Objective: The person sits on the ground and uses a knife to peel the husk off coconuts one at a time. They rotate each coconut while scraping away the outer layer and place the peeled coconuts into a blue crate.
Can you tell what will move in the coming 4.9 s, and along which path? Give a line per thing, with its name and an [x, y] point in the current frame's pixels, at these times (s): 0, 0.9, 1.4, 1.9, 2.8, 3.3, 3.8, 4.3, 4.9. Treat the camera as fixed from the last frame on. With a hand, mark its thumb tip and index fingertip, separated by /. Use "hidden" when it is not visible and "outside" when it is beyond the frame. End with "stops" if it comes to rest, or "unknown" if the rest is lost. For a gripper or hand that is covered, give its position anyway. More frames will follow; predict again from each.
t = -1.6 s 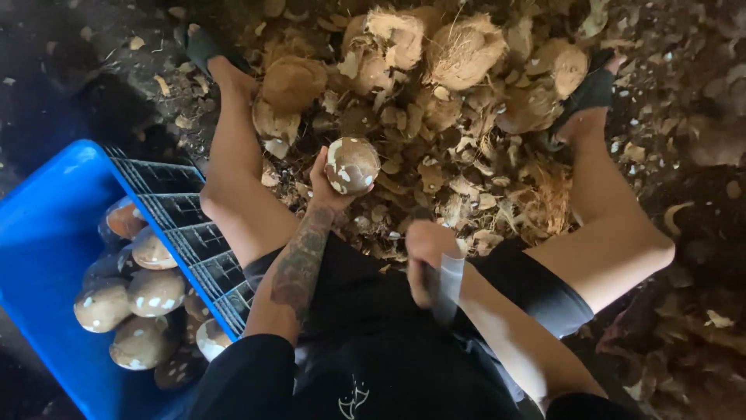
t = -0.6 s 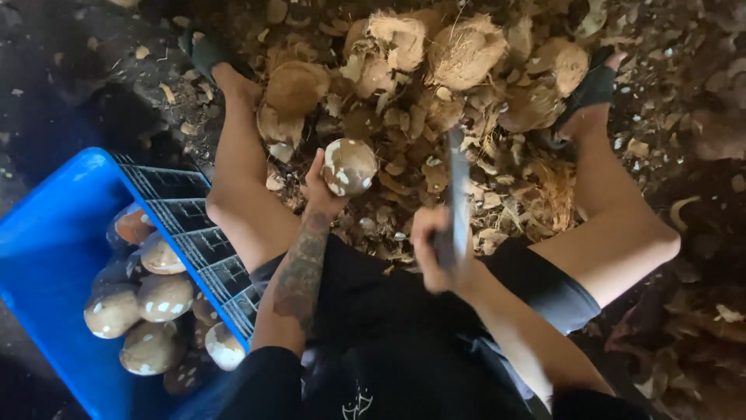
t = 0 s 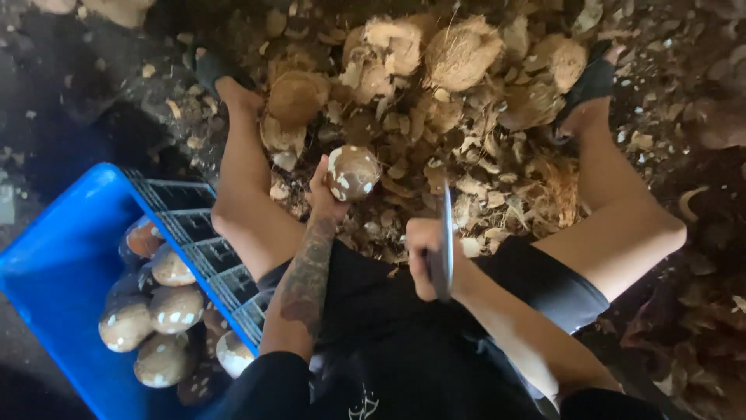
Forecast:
peeled brown coconut with white spots: [353, 173] [352, 182] [352, 179] [351, 171] [354, 176] [362, 182] [359, 181] [360, 177] [370, 183]
curved dark knife: [444, 243] [411, 202] [388, 197] [388, 197] [414, 175] [409, 196] [414, 194] [404, 188] [387, 207]
left hand: [323, 154]/[346, 154] [324, 162]/[344, 160] [346, 162]/[351, 154] [322, 152]/[344, 155] [317, 158]/[350, 153] [337, 163]/[360, 166] [327, 156]/[355, 160] [331, 153]/[358, 155] [355, 155]/[358, 174]
right hand: [409, 260]/[415, 264] [411, 226]/[412, 216] [401, 228]/[400, 222] [397, 239]/[396, 222] [408, 218]/[412, 210] [415, 223]/[412, 220] [421, 220]/[416, 221] [423, 225]/[420, 210] [415, 237]/[412, 219]

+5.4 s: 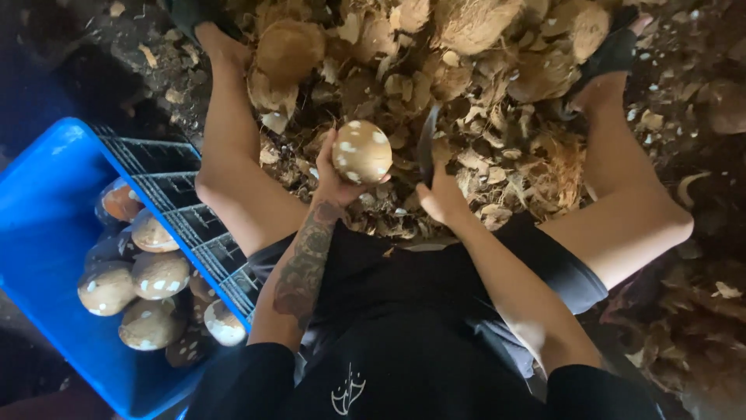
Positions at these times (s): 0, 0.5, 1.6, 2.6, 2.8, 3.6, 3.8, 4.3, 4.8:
peeled brown coconut with white spots: [361, 152] [362, 156] [361, 165] [367, 158] [366, 170] [371, 173] [368, 167] [365, 158] [367, 161]
curved dark knife: [427, 146] [390, 161] [391, 159] [368, 174] [400, 156] [405, 175] [409, 152] [394, 162] [384, 177]
left hand: [336, 121]/[365, 132] [340, 134]/[366, 135] [342, 138]/[362, 144] [345, 141]/[366, 138] [337, 140]/[369, 133] [347, 134]/[373, 155] [348, 122]/[384, 134] [336, 132]/[366, 135] [344, 134]/[373, 142]
right hand: [419, 187]/[430, 165] [402, 204]/[402, 183] [404, 201]/[404, 180] [391, 202]/[382, 188] [408, 194]/[409, 174] [411, 202]/[411, 199] [409, 201]/[410, 189] [408, 205]/[406, 196] [399, 196]/[402, 210]

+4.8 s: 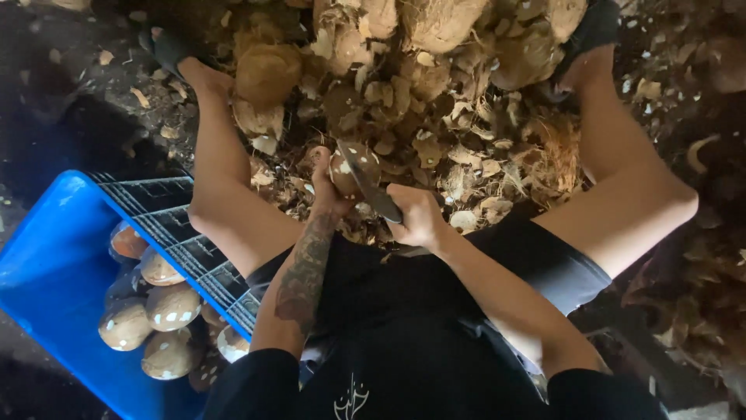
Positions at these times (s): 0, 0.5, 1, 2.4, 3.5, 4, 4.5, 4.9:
peeled brown coconut with white spots: [353, 169] [351, 170] [355, 171] [364, 172] [368, 170] [369, 166] [359, 163] [369, 177]
curved dark knife: [368, 184] [369, 168] [376, 169] [407, 149] [398, 152] [377, 178] [417, 145] [419, 150]
left hand: [326, 146]/[357, 149] [320, 147]/[351, 145] [318, 151]/[354, 146] [320, 149]/[366, 142] [346, 151]/[369, 153] [344, 147]/[370, 149] [323, 145]/[353, 137] [351, 153]/[361, 159]
right hand: [385, 201]/[391, 214] [386, 206]/[386, 198] [391, 201]/[389, 194] [404, 185]/[406, 173] [412, 196]/[409, 187] [395, 203]/[395, 203] [415, 186]/[430, 166] [434, 183]/[444, 161]

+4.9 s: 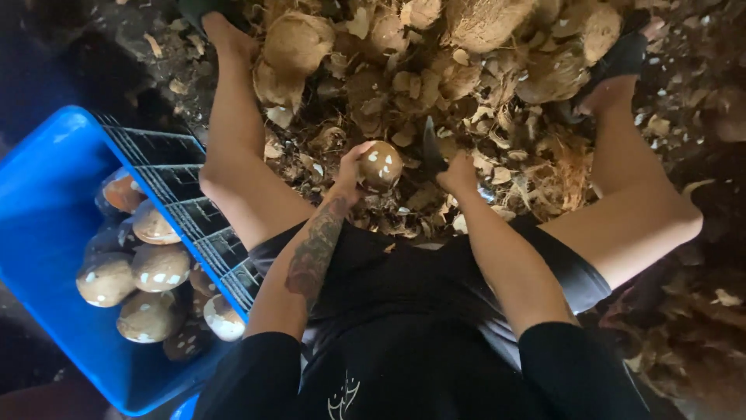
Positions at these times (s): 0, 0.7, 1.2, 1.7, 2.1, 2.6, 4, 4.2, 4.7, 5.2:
peeled brown coconut with white spots: [379, 165] [365, 123] [171, 238] [182, 282] [181, 286] stops
curved dark knife: [432, 147] hidden hidden hidden hidden [438, 160] [429, 167] stops
left hand: [367, 137]/[373, 145] [330, 100]/[348, 91] [98, 297]/[121, 244] [119, 323]/[157, 280] [96, 240]/[121, 218] [346, 85]/[351, 86] [381, 98]/[333, 100] [373, 112]/[331, 107] [377, 92]/[340, 90] [378, 110]/[349, 88]
right hand: [442, 181]/[455, 162] [361, 130]/[370, 115] [168, 239]/[185, 208] [193, 279]/[198, 256] [241, 152]/[247, 152] [473, 184]/[476, 176] [453, 199]/[465, 180] stops

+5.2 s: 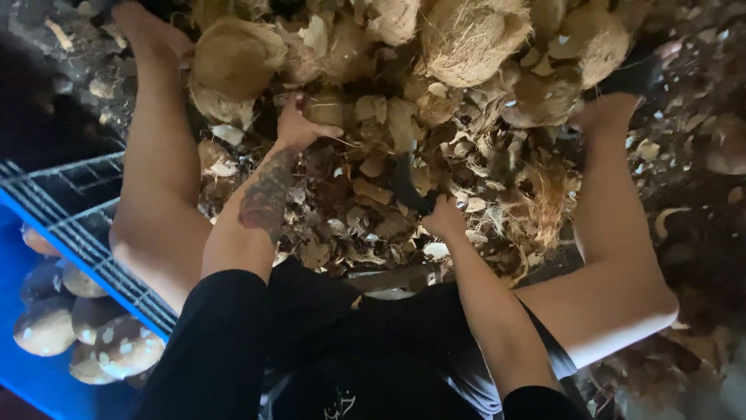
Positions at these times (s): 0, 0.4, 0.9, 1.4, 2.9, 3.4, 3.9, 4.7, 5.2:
curved dark knife: [406, 181] [403, 186] [400, 225] outside [348, 303] outside outside [362, 276] [350, 313]
hairy brown coconut: [329, 114] [327, 146] [342, 187] [320, 179] [314, 181] [323, 164] [324, 173] [322, 188] [301, 180]
left hand: [344, 132]/[311, 96] [304, 134]/[307, 123] [273, 173]/[330, 153] [293, 168]/[308, 151] [285, 164]/[298, 151] [286, 158]/[303, 150] [285, 157]/[300, 144] [285, 161]/[296, 150] [261, 164]/[276, 165]
right hand: [426, 223]/[439, 199] [426, 223]/[425, 218] [403, 249]/[410, 232] outside [368, 302]/[380, 288] [367, 343]/[370, 329] [381, 411]/[389, 388] [383, 285]/[392, 287] [374, 294]/[379, 303]

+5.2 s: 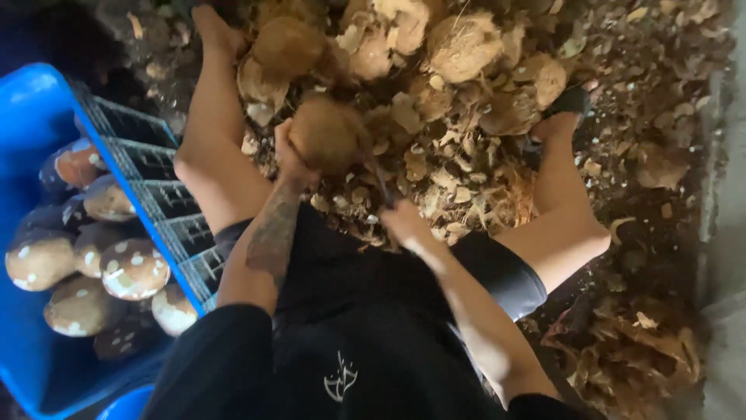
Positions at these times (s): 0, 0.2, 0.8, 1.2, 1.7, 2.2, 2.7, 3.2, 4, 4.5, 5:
curved dark knife: [380, 181] [388, 167] [392, 202] [402, 142] [412, 147] stops
hairy brown coconut: [326, 134] [329, 139] [322, 130] [343, 161] [362, 182] [358, 209] [361, 199] [435, 183] [436, 179] [433, 172] [377, 168]
left hand: [302, 104]/[305, 126] [309, 107]/[306, 126] [281, 100]/[303, 112] [314, 127]/[345, 136] [335, 143]/[353, 150] [361, 177]/[369, 178] [346, 193]/[390, 164] [406, 185]/[420, 157] [416, 182]/[428, 165] [427, 163]/[450, 138] [358, 138]/[368, 146]
right hand: [387, 218]/[389, 230] [388, 237]/[392, 253] [394, 236]/[396, 243] [401, 186]/[413, 178] [406, 154]/[401, 145] [367, 155]/[356, 183] [447, 100]/[399, 134] [617, 114]/[575, 96] [480, 123]/[464, 120] [560, 137]/[537, 130] [507, 191]/[536, 183]

